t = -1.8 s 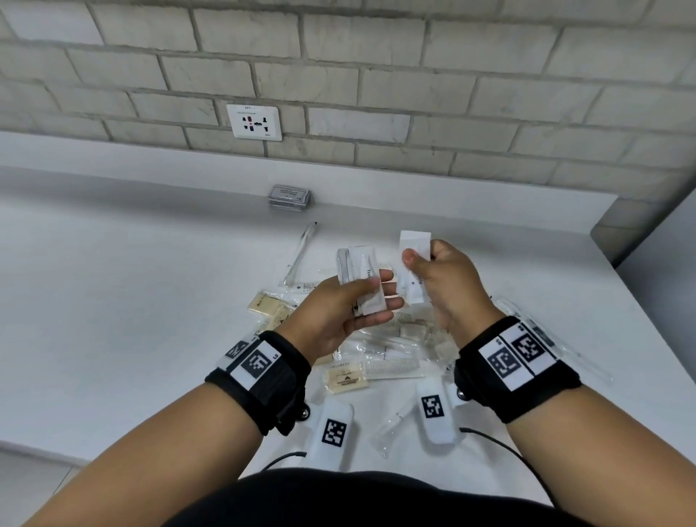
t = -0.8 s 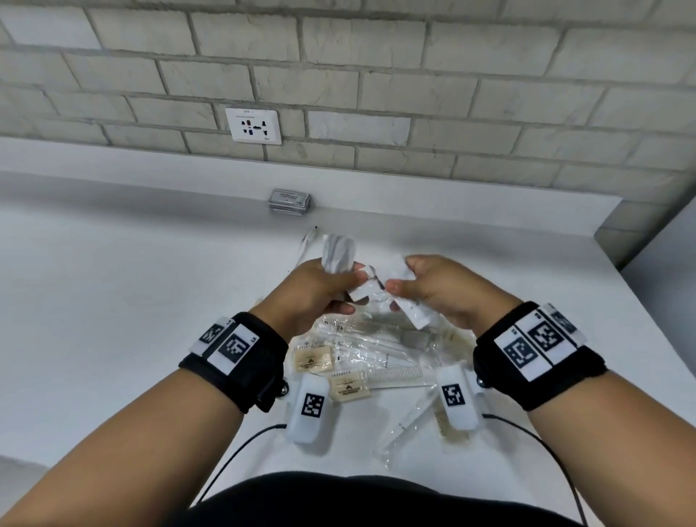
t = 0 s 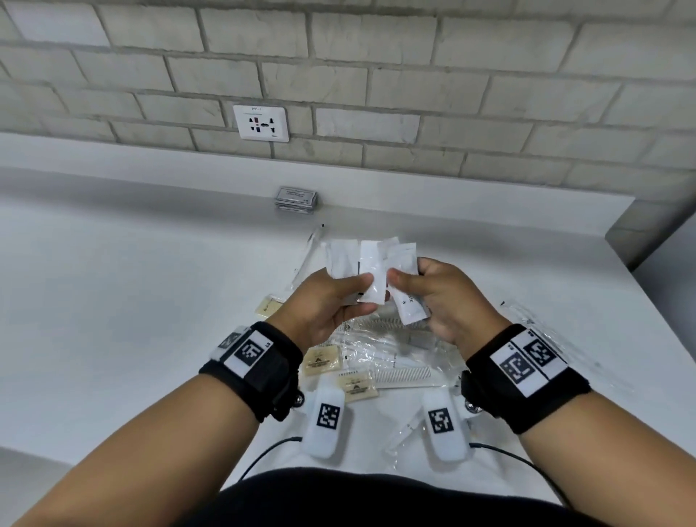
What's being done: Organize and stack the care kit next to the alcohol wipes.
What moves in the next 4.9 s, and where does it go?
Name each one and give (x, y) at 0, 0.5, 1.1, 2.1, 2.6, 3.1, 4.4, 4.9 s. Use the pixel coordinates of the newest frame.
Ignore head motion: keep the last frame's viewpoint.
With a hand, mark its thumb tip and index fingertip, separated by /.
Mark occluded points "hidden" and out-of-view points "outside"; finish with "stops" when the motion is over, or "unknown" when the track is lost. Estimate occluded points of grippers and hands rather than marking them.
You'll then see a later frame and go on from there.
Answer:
stack of white care kit sachets: (373, 272) (361, 267) (368, 273) (378, 263) (389, 259) (379, 265) (377, 278) (375, 289)
left hand: (371, 278)/(376, 276) (363, 256)/(380, 258) (372, 279)/(379, 275) (375, 279)/(383, 274) (364, 292)/(357, 286) (356, 252)/(364, 253) (394, 286)/(403, 280) (397, 282)/(401, 279)
right hand: (386, 277)/(383, 266) (379, 284)/(377, 275) (380, 274)/(395, 280) (384, 252)/(379, 247) (383, 252)/(384, 248) (370, 251)/(373, 245) (368, 324)/(360, 209) (368, 342)/(359, 217)

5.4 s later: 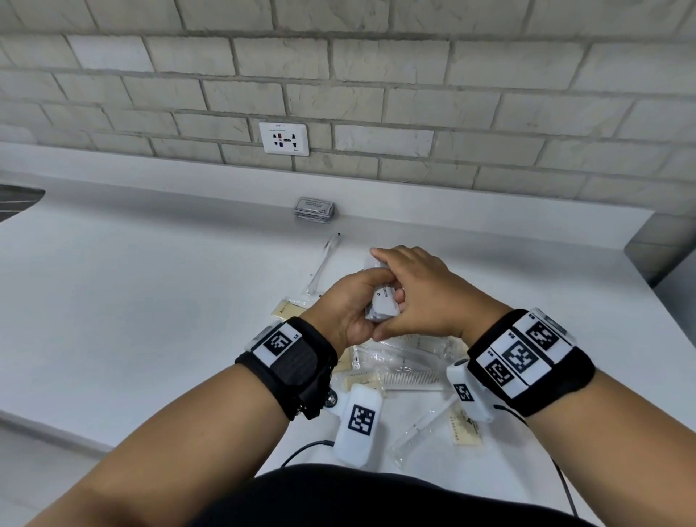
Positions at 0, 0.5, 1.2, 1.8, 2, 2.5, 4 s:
stack of white care kit sachets: (382, 296) (362, 263) (287, 272) (286, 243) (293, 235) (295, 228) (289, 223)
left hand: (398, 277)/(400, 277) (371, 239)/(370, 222) (288, 288)/(280, 261) (288, 261)/(286, 240) (297, 252)/(296, 233) (292, 242)/(306, 218) (292, 266)/(296, 258)
right hand: (369, 336)/(369, 247) (371, 264)/(375, 269) (290, 265)/(291, 263) (311, 259)/(320, 232) (296, 256)/(299, 239) (306, 246)/(314, 239) (332, 269)/(348, 261)

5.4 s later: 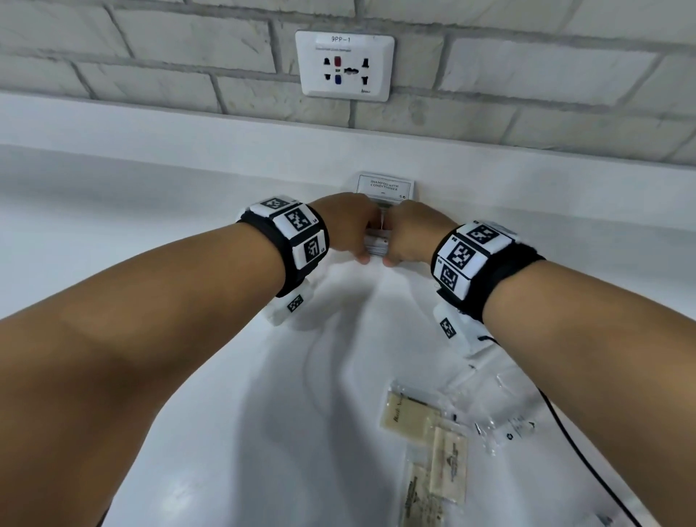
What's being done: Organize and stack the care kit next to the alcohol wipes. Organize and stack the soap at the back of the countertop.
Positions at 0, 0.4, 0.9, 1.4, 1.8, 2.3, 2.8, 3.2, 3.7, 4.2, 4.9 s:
bunch of wrapped cream soaps: (409, 415) (409, 415) (409, 415) (386, 412) outside outside outside outside outside outside outside
left hand: (368, 259)/(368, 240) (368, 261)/(371, 215) (415, 378)/(419, 344) (377, 422)/(361, 401) outside/(446, 523) outside/(414, 467) outside outside outside outside outside
right hand: (385, 262)/(389, 238) (388, 269)/(395, 225) (478, 328)/(467, 314) (470, 485)/(456, 448) outside outside outside outside outside outside outside

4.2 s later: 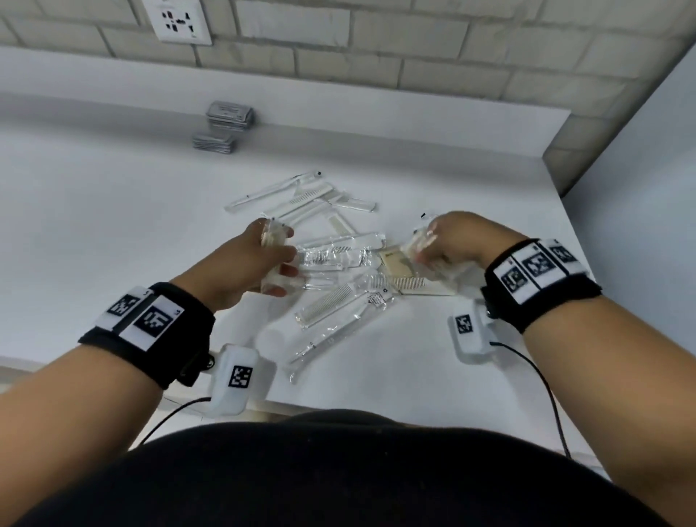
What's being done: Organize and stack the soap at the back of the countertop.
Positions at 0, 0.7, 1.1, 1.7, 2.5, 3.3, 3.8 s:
bunch of wrapped cream soaps: (274, 252) (286, 230) (285, 208) (175, 185) (158, 171) (134, 173) (78, 177)
wrapped cream soap bar: hidden hidden (303, 197) (191, 183) (162, 165) (130, 195) (135, 177)
left hand: (297, 251)/(295, 235) (315, 230)/(315, 222) (271, 174)/(306, 190) (207, 184)/(225, 177) (190, 177)/(202, 161) (164, 201)/(176, 174) (116, 177)/(111, 165)
right hand: (418, 261)/(427, 251) (409, 279)/(414, 235) (291, 165)/(303, 162) (233, 181)/(239, 182) (205, 156)/(205, 154) (162, 174)/(169, 175) (175, 155)/(178, 155)

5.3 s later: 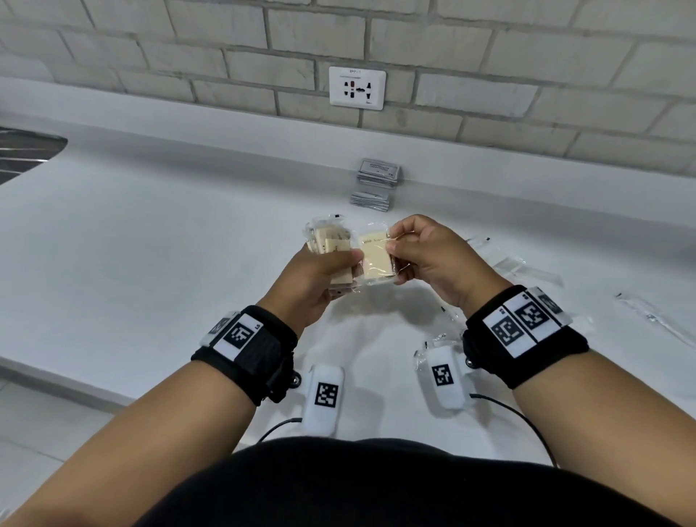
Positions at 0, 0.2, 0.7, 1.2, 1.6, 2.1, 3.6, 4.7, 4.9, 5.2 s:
bunch of wrapped cream soaps: (331, 248) (330, 247) (293, 244) (292, 240) (304, 226) (308, 237) (289, 241) (281, 235) (287, 241) (291, 263)
wrapped cream soap bar: (375, 255) (374, 261) (370, 320) (370, 320) (370, 320) (370, 320) (370, 320) hidden hidden hidden
wrapped cream soap bar: hidden hidden (326, 250) (348, 218) (346, 240) (355, 242) (366, 319) stops
wrapped cream soap bar: hidden hidden hidden hidden hidden hidden (327, 251) (379, 243) (371, 262) (372, 294)
left hand: (363, 257)/(362, 247) (362, 255)/(361, 241) (324, 255)/(327, 249) (322, 235)/(321, 233) (340, 237)/(332, 219) (333, 234)/(336, 234) (318, 243)/(322, 238) (310, 235)/(309, 232) (312, 236)/(313, 237) (303, 265)/(314, 256)
right hand: (386, 247)/(389, 239) (377, 252)/(376, 238) (363, 270)/(369, 269) (355, 229)/(364, 219) (368, 218)/(368, 204) (365, 215)/(371, 217) (339, 249)/(346, 248) (364, 223)/(368, 227) (363, 240)/(366, 245) (362, 268)/(363, 271)

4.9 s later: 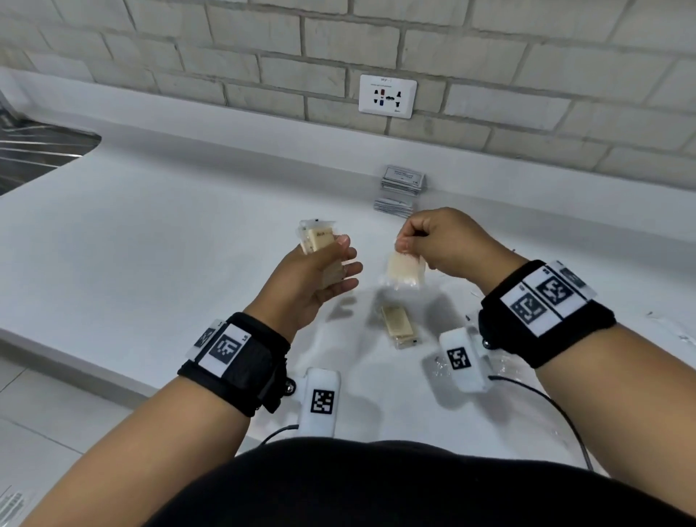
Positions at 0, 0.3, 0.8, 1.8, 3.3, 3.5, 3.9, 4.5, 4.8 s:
bunch of wrapped cream soaps: (320, 243) (321, 266) (306, 270) (333, 258) (320, 272) (313, 277) (329, 286) (325, 261) (334, 276)
wrapped cream soap bar: (405, 268) (401, 300) (396, 319) (396, 319) hidden hidden hidden hidden hidden
wrapped cream soap bar: hidden hidden (336, 269) (367, 263) (399, 319) stops
wrapped cream soap bar: hidden hidden hidden hidden (367, 225) (387, 265) (355, 270) (372, 259) (392, 276)
left hand: (345, 240)/(346, 241) (334, 269)/(344, 260) (337, 278)/(339, 269) (362, 271)/(362, 262) (322, 238)/(338, 249) (323, 250)/(334, 260) (346, 257)/(354, 271) (357, 256)/(358, 254) (350, 262)/(357, 258)
right hand: (394, 246)/(399, 251) (391, 275)/(392, 278) (368, 252)/(366, 253) (361, 239)/(363, 233) (384, 235)/(389, 234) (392, 258)/(394, 259) (379, 264)/(378, 267) (377, 252)/(379, 238) (394, 263)/(395, 253)

